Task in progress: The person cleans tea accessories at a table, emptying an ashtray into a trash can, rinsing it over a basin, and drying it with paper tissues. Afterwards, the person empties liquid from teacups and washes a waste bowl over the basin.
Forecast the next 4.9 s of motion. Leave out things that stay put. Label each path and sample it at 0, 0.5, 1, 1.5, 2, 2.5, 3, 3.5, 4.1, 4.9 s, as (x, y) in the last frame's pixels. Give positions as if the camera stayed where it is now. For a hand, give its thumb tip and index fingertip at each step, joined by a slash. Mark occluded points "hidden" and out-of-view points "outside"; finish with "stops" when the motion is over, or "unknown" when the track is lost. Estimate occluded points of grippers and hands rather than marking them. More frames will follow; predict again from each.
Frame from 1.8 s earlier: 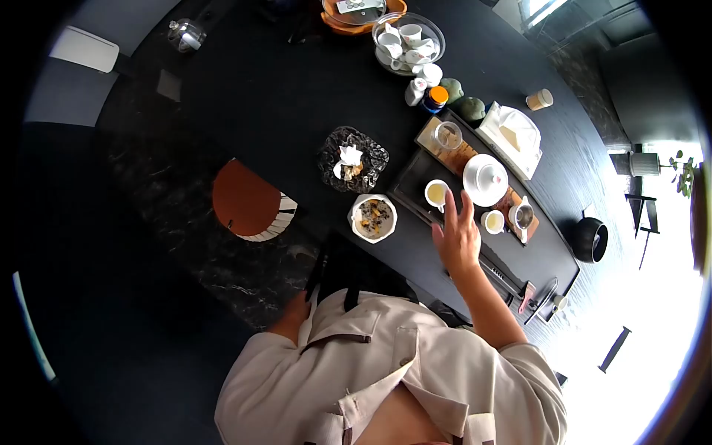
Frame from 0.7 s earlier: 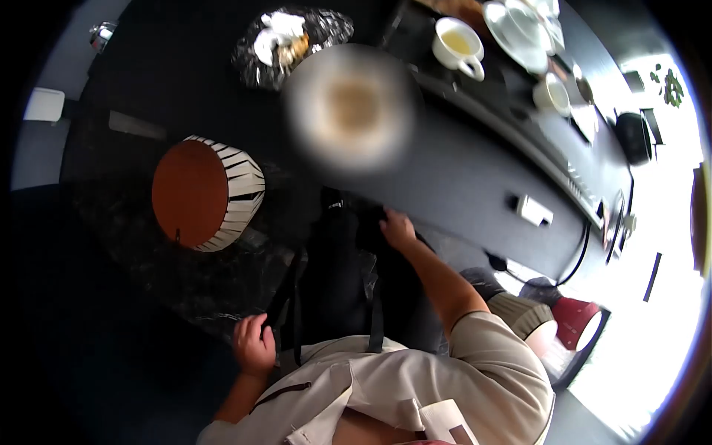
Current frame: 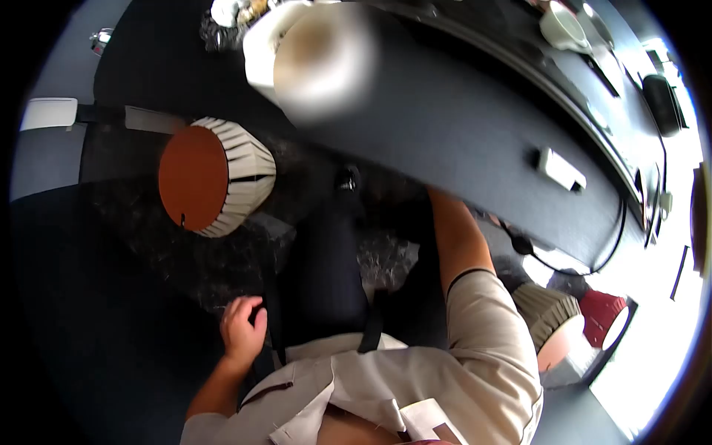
white faceted ceramic ashtray: (306, 61) (306, 61) (306, 61) (306, 61) (306, 61) (305, 50) (305, 92) (371, 271) (399, 219) hidden
metal tea tongs: (657, 203) (657, 203) (657, 203) (657, 203) (657, 203) (672, 216) (612, 264) (437, 303) (424, 218) hidden
left hand: (262, 311)/(259, 301) (261, 310)/(258, 300) (266, 312)/(262, 301) (270, 313)/(263, 299) (264, 310)/(254, 292) (272, 69)/(262, 76) (261, 115)/(253, 113) (341, 290)/(341, 253) (387, 215)/(383, 199) (404, 167)/(397, 163)
right hand: (418, 165)/(423, 154) (409, 173)/(413, 167) (394, 220)/(397, 219) (401, 274)/(400, 250) (662, 226)/(668, 223) (664, 237)/(664, 231) (600, 300)/(606, 287) (468, 321)/(476, 316) (438, 232)/(442, 229) (443, 181)/(450, 171)

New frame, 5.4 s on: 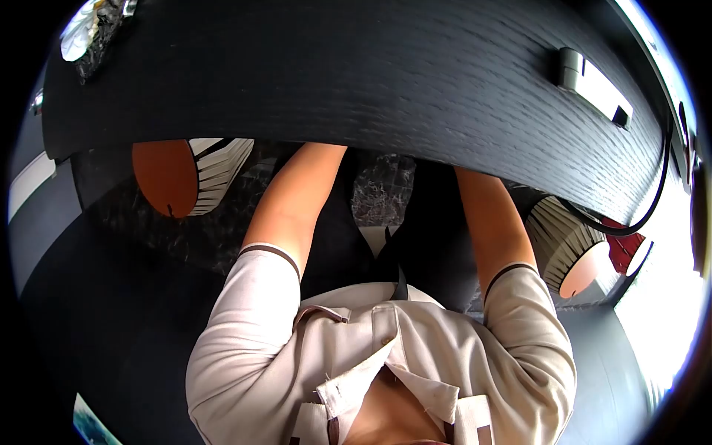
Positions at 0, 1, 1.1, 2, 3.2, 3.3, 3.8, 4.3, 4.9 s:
white faceted ceramic ashtray: hidden (354, 116) (341, 140) (149, 72) (164, 70) (193, 78) (169, 89) (182, 61) outside
metal tea tongs: hidden (445, 118) (432, 126) hidden hidden hidden hidden hidden (647, 293)
left hand: (381, 88)/(371, 82) (337, 126)/(325, 105) (318, 155)/(309, 129) (61, 171)/(91, 102) (72, 168)/(101, 100) (73, 187)/(112, 97) (71, 227)/(92, 111) (67, 156)/(112, 86) (128, 11)/outside
right hand: (440, 101)/(448, 89) (449, 127)/(455, 118) (440, 150)/(448, 139) unknown

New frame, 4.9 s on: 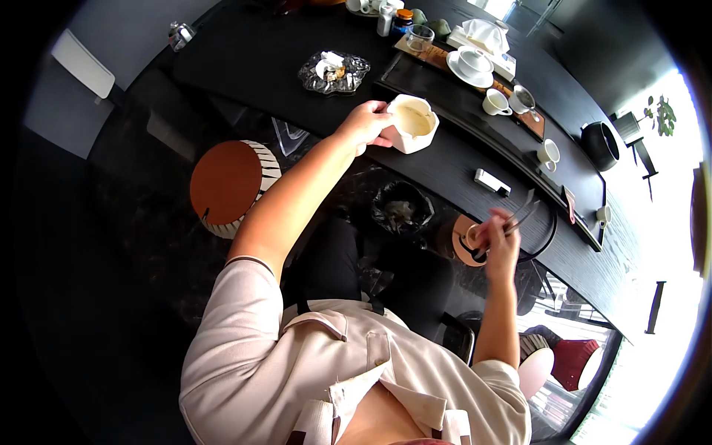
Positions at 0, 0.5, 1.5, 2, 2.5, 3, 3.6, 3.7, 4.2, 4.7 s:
cut-glass ashtray: (334, 72) (334, 72) (304, 109) (302, 175) (372, 204) hidden hidden hidden hidden hidden
metal tea tongs: (515, 221) (434, 271) (424, 275) (404, 274) (421, 218) hidden hidden hidden hidden hidden
left hand: (395, 113)/(390, 110) (308, 71)/(294, 63) (279, 108)/(282, 111) (266, 182)/(275, 172) (361, 202)/(358, 200) (384, 185)/(385, 184) stops
right hand: (496, 217)/(491, 211) (415, 272)/(412, 267) (409, 276)/(405, 272) (402, 284)/(407, 279) (419, 226)/(424, 219) (391, 231)/(395, 226) unknown

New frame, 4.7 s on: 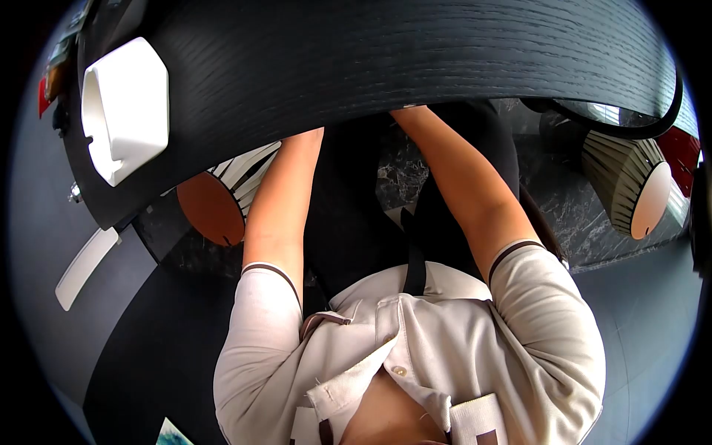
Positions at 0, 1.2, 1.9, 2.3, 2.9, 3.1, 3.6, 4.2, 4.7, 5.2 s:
white faceted ceramic ashtray: (126, 110) (126, 110) (126, 110) (126, 110) (126, 110) (126, 110) (126, 110) (88, 138) (36, 131) hidden
cut-glass ashtray: hidden hidden (220, 257) (136, 302) (51, 262) (65, 220) (69, 154) (83, 129) (88, 134) (88, 134)
metal tea tongs: hidden hidden (411, 114) outside outside hidden hidden hidden hidden hidden
left hand: (311, 73)/(312, 69) (306, 83)/(307, 78) (204, 257)/(205, 245) (152, 316)/(148, 297) (77, 280)/(79, 276) (83, 234)/(84, 235) (76, 174)/(79, 166) (85, 158)/(93, 152) (81, 173)/(87, 178) unknown
right hand: (382, 74)/(382, 57) (398, 54)/(406, 35) (457, 234)/(451, 221) unknown

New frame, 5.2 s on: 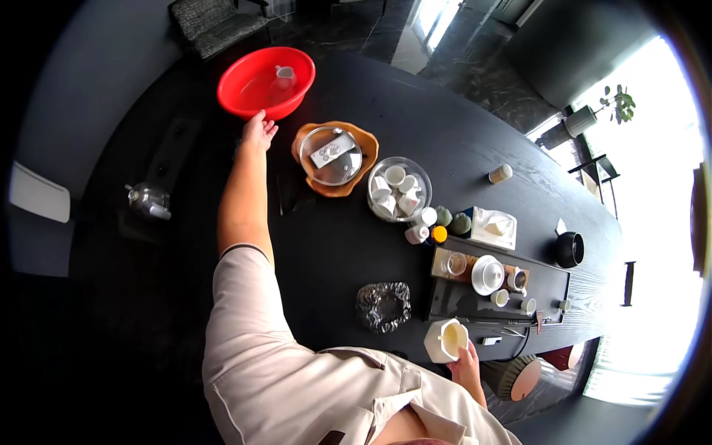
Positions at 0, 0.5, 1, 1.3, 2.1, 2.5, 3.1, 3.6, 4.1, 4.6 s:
white faceted ceramic ashtray: (446, 340) (450, 342) (442, 337) (451, 323) (420, 320) (400, 310) (329, 279) (311, 292) (308, 284) (306, 281)
red plastic basin: (266, 83) (261, 90) (211, 161) (254, 280) (303, 312) (310, 297) (316, 299) (316, 298) stops
left hand: (262, 109)/(264, 115) (254, 110)/(252, 116) (184, 212)/(188, 204) (230, 342)/(232, 329) (286, 369)/(280, 356) (284, 351)/(284, 342) (282, 347)/(283, 338) stops
right hand: (460, 346)/(460, 334) (463, 349)/(460, 337) (459, 343)/(456, 330) (470, 327)/(466, 316) (442, 322)/(434, 305) (420, 311)/(413, 294) (341, 290)/(339, 263) (312, 290)/(315, 272) (312, 289)/(315, 266) (312, 316)/(299, 314)

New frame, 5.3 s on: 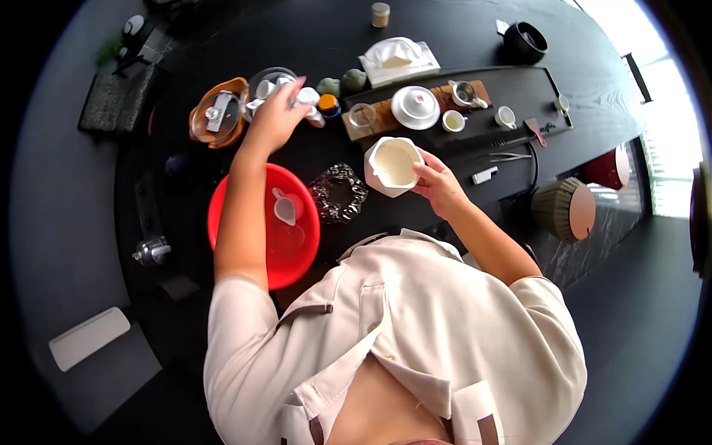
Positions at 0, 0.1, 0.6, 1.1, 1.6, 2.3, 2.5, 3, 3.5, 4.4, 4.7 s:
white faceted ceramic ashtray: (393, 166) (414, 169) (458, 191) (450, 184) (446, 182) (421, 194) (419, 192) (423, 171) (411, 185) (412, 185) (411, 175)
white paper tissue: (392, 51) (392, 51) (403, 26) (389, 53) (444, 147) (400, 159) (395, 161) (406, 172) (388, 169) stops
left hand: (308, 106)/(302, 83) (361, 67)/(350, 40) (378, 8)/(378, 9) (396, 49)/(388, 47) (438, 177)/(445, 170) (412, 194)/(419, 185) (404, 191)/(403, 177) (414, 184)/(421, 174) (392, 183)/(395, 174) (407, 212)/(414, 208) (378, 173)/(380, 155)
right hand: (415, 163)/(410, 149) (436, 168)/(433, 154) (474, 196)/(472, 180) (468, 188)/(465, 172) (448, 184)/(454, 164) (420, 199)/(423, 166) (418, 197)/(421, 163) (431, 169)/(432, 144) (415, 177)/(415, 154) (420, 178)/(420, 158) (421, 167)/(419, 151)

